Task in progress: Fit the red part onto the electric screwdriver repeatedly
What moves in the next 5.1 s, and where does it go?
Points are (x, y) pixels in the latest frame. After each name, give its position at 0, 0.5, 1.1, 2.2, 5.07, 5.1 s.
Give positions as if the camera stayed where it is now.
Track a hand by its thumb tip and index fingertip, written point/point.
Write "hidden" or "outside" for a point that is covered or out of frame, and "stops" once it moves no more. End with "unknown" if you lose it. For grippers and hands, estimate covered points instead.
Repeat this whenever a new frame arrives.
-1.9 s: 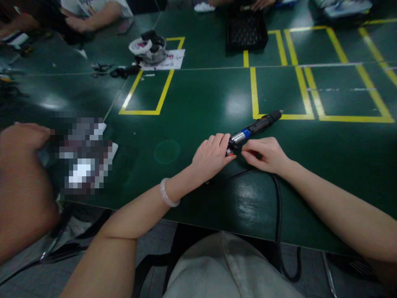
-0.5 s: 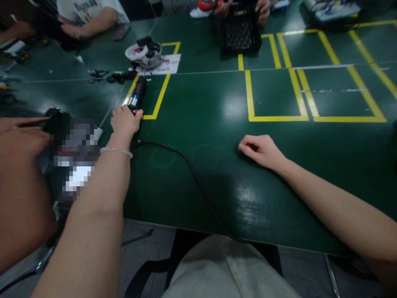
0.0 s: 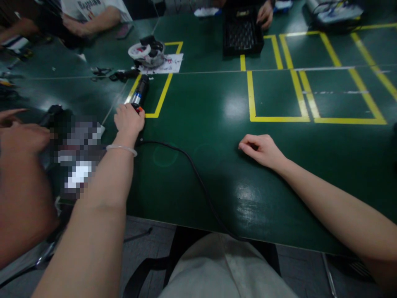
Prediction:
black and blue corded electric screwdriver: (138, 95) (155, 104) (221, 130) (238, 137) (131, 100) (131, 100)
small red part: (140, 109) (150, 116) (212, 146) hidden (135, 116) (135, 116)
left hand: (145, 107)/(130, 108) (158, 117)/(149, 115) (215, 148)/(210, 136) (235, 168)/(226, 141) unknown
right hand: (240, 146)/(242, 152) (240, 144)/(241, 149) (237, 148)/(236, 149) (234, 167)/(233, 165) (236, 154)/(234, 156) (236, 154)/(234, 156)

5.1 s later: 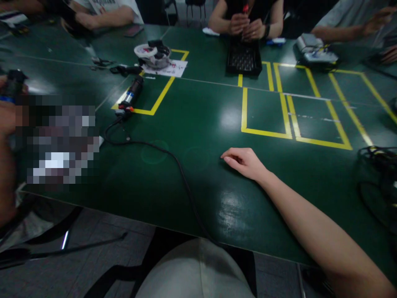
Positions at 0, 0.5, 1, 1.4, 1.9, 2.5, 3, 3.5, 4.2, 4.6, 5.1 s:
black and blue corded electric screwdriver: (130, 94) (130, 94) (130, 94) (131, 93) (167, 113) (231, 141) (230, 141) (230, 142) (230, 143) (227, 140) (172, 114)
small red part: (132, 110) (132, 110) (132, 110) (130, 108) (160, 127) (220, 159) (223, 160) (218, 160) hidden hidden hidden
right hand: (224, 161)/(222, 162) (223, 161)/(222, 162) (223, 161)/(221, 162) (223, 160)/(221, 162) (226, 154)/(223, 158) (221, 162)/(219, 158) (220, 163)/(222, 162) (221, 166)/(217, 165) (220, 167)/(218, 167) (227, 159)/(222, 154) (226, 157)/(222, 153)

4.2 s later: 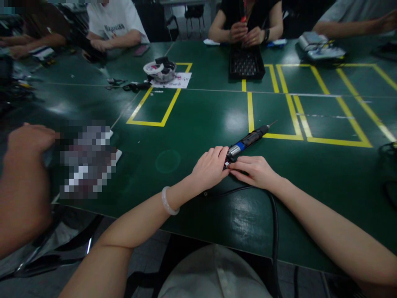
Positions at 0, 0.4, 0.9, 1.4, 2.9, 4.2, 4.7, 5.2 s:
black and blue corded electric screwdriver: (240, 147) (237, 144) (182, 124) (145, 108) (216, 136) (242, 146) stops
small red part: hidden hidden hidden (142, 122) (205, 149) hidden hidden (230, 166)
left hand: (228, 168)/(229, 150) (224, 168)/(225, 150) (178, 142)/(172, 129) (148, 124)/(136, 118) (209, 151)/(205, 144) (233, 174)/(229, 149) (232, 172)/(229, 149) (230, 167)/(228, 152)
right hand: (232, 172)/(229, 171) (238, 163)/(232, 158) (238, 162)/(232, 157) (237, 161)/(233, 158) (235, 162)/(236, 166) (233, 173)/(231, 171) (233, 173)/(229, 170) (234, 170)/(229, 165)

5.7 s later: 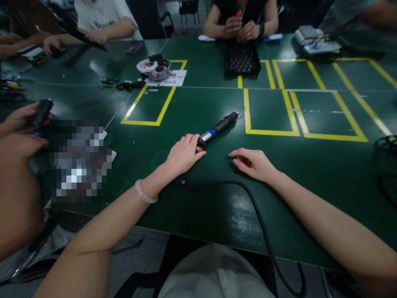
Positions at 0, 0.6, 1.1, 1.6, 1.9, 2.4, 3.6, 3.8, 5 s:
black and blue corded electric screwdriver: (212, 132) (152, 111) (145, 107) (144, 107) (149, 110) (188, 123) (242, 148) (242, 149) (202, 132)
small red part: (199, 149) (149, 125) (144, 122) (139, 117) (142, 120) (181, 136) (230, 172) (230, 172) (193, 149)
left hand: (203, 153)/(199, 138) (154, 125)/(144, 121) (152, 123)/(138, 118) (144, 118)/(137, 117) (149, 120)/(144, 121) (185, 137)/(180, 134) (230, 177)/(227, 153) (230, 179)/(226, 154) (197, 151)/(191, 140)
right hand: (234, 161)/(229, 158) (234, 160)/(229, 159) (234, 160)/(228, 160) (233, 160)/(228, 160) (233, 160)/(228, 161) (233, 160)/(233, 162) (229, 175)/(233, 175) (230, 176)/(233, 177) (233, 165)/(238, 169)

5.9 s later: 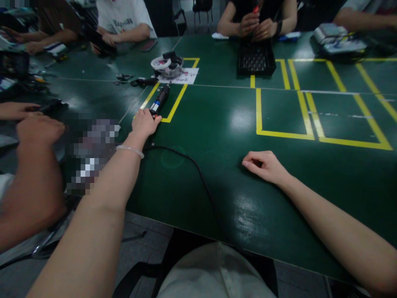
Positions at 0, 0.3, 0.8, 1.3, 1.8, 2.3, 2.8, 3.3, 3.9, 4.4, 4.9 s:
black and blue corded electric screwdriver: (157, 103) (157, 104) (160, 104) (194, 119) (243, 141) (250, 145) (251, 146) (252, 147) (248, 144) (200, 122) (162, 105)
small red part: (155, 118) (155, 118) (153, 113) (185, 130) (233, 154) (241, 159) hidden hidden (231, 160) (202, 143) (178, 129)
left hand: (161, 117)/(149, 113) (163, 119)/(148, 113) (158, 112)/(153, 114) (191, 131)/(184, 130) (235, 157)/(228, 150) (238, 172)/(236, 149) (239, 176)/(236, 150) (241, 173)/(236, 150) (236, 164)/(231, 150) (196, 139)/(189, 131) (164, 118)/(154, 114)
right hand: (242, 163)/(246, 169) (242, 164)/(245, 169) (241, 163)/(244, 169) (241, 163)/(246, 169) (240, 162)/(237, 152) (240, 161)/(246, 161) (241, 168)/(239, 169) (243, 171)/(240, 173) (244, 167)/(241, 166) stops

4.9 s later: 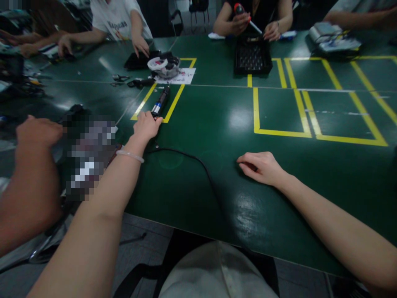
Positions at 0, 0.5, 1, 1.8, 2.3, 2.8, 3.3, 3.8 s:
black and blue corded electric screwdriver: (159, 105) (156, 103) (158, 106) (223, 135) (245, 144) stops
small red part: (176, 129) (156, 118) (153, 114) (214, 148) (238, 159) (239, 163) hidden hidden
left hand: (162, 118)/(152, 115) (164, 119)/(149, 114) (159, 115)/(152, 116) (217, 152)/(210, 146) (237, 171)/(230, 152) (237, 176)/(231, 151) (237, 178)/(231, 151) (235, 169)/(230, 153)
right hand: (241, 165)/(238, 166) (240, 164)/(236, 164) (238, 163)/(234, 164) (238, 161)/(232, 153) (234, 163)/(237, 162) (237, 168)/(239, 165) (238, 173)/(235, 174) (239, 171)/(233, 170)

